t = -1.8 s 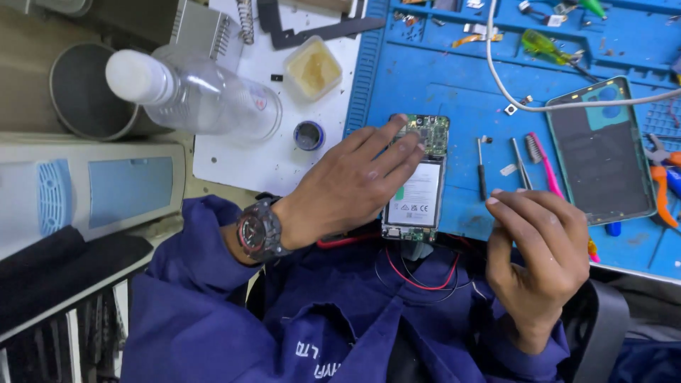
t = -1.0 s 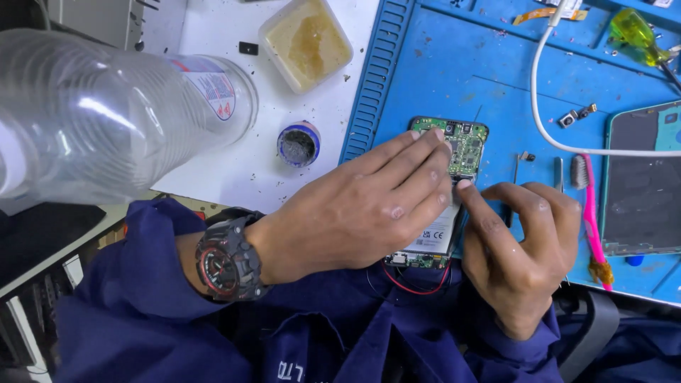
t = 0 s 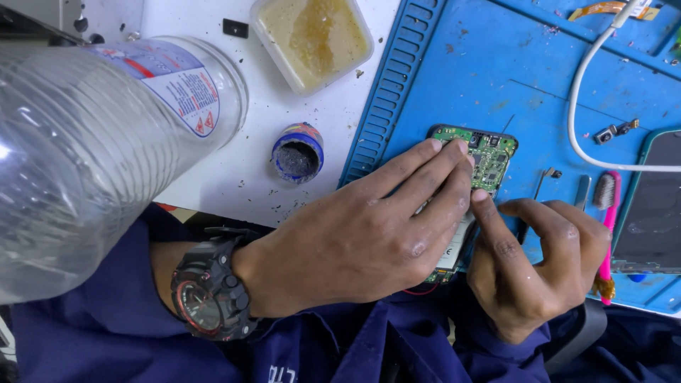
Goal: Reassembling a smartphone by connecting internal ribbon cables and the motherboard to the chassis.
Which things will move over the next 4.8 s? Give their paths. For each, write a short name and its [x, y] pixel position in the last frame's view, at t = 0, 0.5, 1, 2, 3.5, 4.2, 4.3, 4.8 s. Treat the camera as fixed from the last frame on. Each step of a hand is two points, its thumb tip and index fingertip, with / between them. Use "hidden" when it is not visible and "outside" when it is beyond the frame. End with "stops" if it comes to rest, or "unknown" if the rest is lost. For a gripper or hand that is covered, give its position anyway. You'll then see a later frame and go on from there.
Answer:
left hand: [453, 219]/[474, 170] [453, 220]/[470, 175] [461, 215]/[466, 165] [462, 211]/[476, 163] [457, 223]/[491, 211] [456, 257]/[486, 211] [456, 254]/[482, 208] [481, 244]/[509, 193]
right hand: [500, 212]/[478, 192] [489, 209]/[477, 191] [494, 206]/[473, 187] [535, 238]/[502, 198] [598, 273]/[568, 272] [601, 296]/[577, 293] [600, 288]/[574, 287] [565, 273]/[536, 253]

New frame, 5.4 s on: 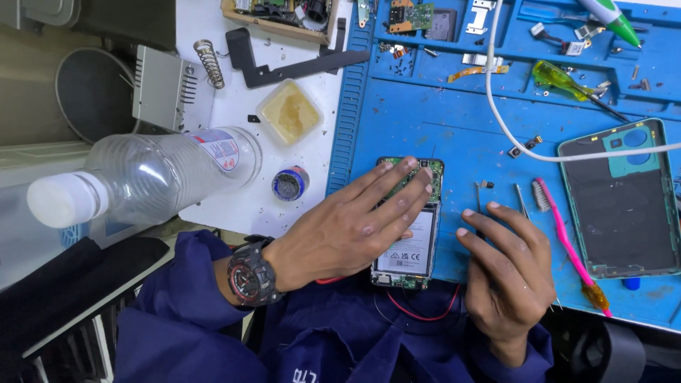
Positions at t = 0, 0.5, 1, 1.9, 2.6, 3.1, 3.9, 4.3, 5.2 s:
opened smartphone with exposed battery and motherboard: [408, 222] [408, 222] [408, 222] [408, 222] [408, 222] [408, 222] [414, 220] [425, 232] [510, 249]
left hand: [413, 218]/[432, 186] [406, 218]/[432, 196] [427, 215]/[455, 195] [409, 205]/[419, 206] [403, 204]/[419, 199] [399, 218]/[419, 206] [381, 205]/[402, 162] [371, 237]/[394, 183] [391, 345]/[360, 221]
right hand: [478, 241]/[462, 233] [478, 237]/[461, 230] [484, 242]/[465, 232] [478, 241]/[462, 230] [473, 234]/[460, 225] [434, 271]/[458, 236] [369, 273]/[416, 239] [395, 305]/[443, 252] [489, 372]/[497, 291]

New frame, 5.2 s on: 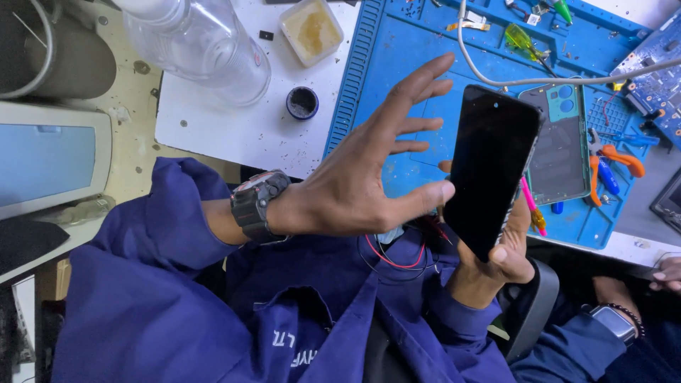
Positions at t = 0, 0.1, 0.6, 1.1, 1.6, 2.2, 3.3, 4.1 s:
opened smartphone with exposed battery and motherboard: [492, 168] [483, 168] [462, 155] [464, 168] [463, 169] [467, 173] [465, 176] [467, 180]
left hand: [450, 193]/[447, 61] [459, 225]/[448, 71] [459, 229]/[470, 139] [460, 236]/[467, 149] [454, 233]/[460, 148] [450, 232]/[458, 144] [445, 232]/[454, 142] [444, 234]/[450, 142]
right hand: [491, 253]/[504, 176] [483, 251]/[507, 184] [442, 244]/[477, 177] [483, 222]/[486, 210] [474, 208]/[493, 202] [474, 208]/[495, 210] [467, 211]/[492, 211] [466, 215]/[489, 216]

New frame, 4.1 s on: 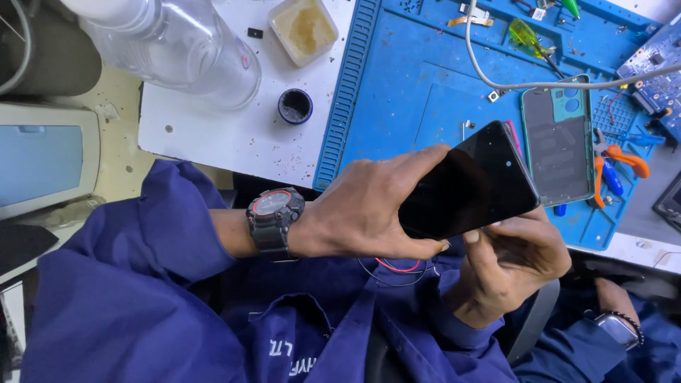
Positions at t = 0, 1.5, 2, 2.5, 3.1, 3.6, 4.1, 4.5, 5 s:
left hand: [447, 247]/[452, 150] [437, 247]/[435, 145] stops
right hand: [469, 228]/[493, 228] [463, 226]/[487, 225] [462, 226]/[487, 226] [461, 227]/[486, 227] [457, 220]/[482, 223] stops

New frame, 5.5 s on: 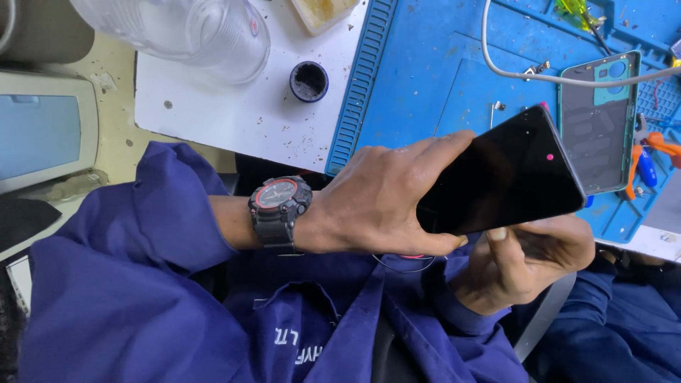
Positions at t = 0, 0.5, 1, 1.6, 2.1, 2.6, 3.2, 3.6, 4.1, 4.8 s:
opened smartphone with exposed battery and motherboard: [500, 178] [489, 164] [455, 168] [459, 183] [464, 189] [461, 199] [458, 197] [459, 182] [443, 134] [452, 145]
left hand: [461, 239]/[469, 132] [485, 253]/[507, 139] [486, 267]/[531, 147] [480, 225]/[497, 197] [501, 234]/[519, 195] [486, 261]/[507, 198] [471, 256]/[498, 187] [485, 218]/[504, 185] [419, 158]/[445, 145] [433, 175]/[452, 132]
right hand: [499, 219]/[516, 229] [541, 235]/[534, 220] [539, 270]/[551, 202] [540, 200]/[564, 194] [534, 186]/[543, 182] [517, 200]/[535, 201] [513, 195]/[531, 196] [534, 192]/[559, 179] [505, 229]/[506, 170] [463, 250]/[497, 186]

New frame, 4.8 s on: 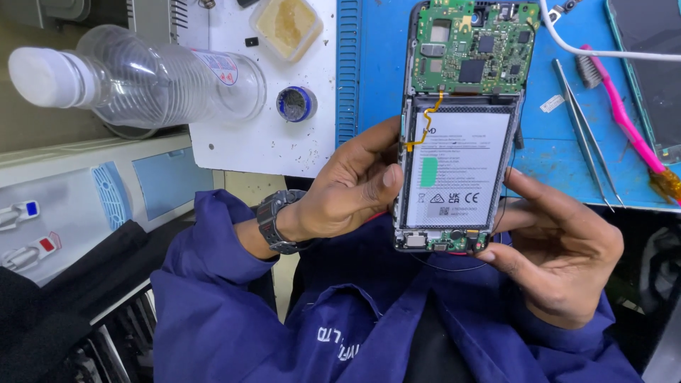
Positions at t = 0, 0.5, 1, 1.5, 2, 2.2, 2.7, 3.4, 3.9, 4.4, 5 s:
opened smartphone with exposed battery and motherboard: [465, 128] [464, 126] [454, 114] [448, 105] [440, 103] [438, 101] [431, 111] [435, 106] stops
metal tweezers: [586, 133] [586, 133] [586, 133] [586, 133] [586, 133] [586, 133] [586, 133] [586, 133] [586, 160] [560, 210] [527, 208]
left hand: [395, 172]/[430, 120] [397, 172]/[435, 121] [430, 217]/[432, 104] [428, 197]/[424, 98] [432, 186]/[425, 96] [434, 189]/[431, 100] [399, 199]/[380, 101] [408, 200]/[406, 126] [401, 174]/[405, 182] [408, 173]/[422, 171] [398, 171]/[397, 181]
right hand: [477, 247]/[517, 168] [476, 243]/[513, 166] [470, 220]/[504, 147] [445, 207]/[496, 142] [472, 180]/[472, 190] [470, 183]/[471, 185] [463, 185]/[458, 189] [472, 182]/[491, 185] [581, 144]/[593, 153] [537, 219]/[566, 186] [494, 210]/[523, 193]

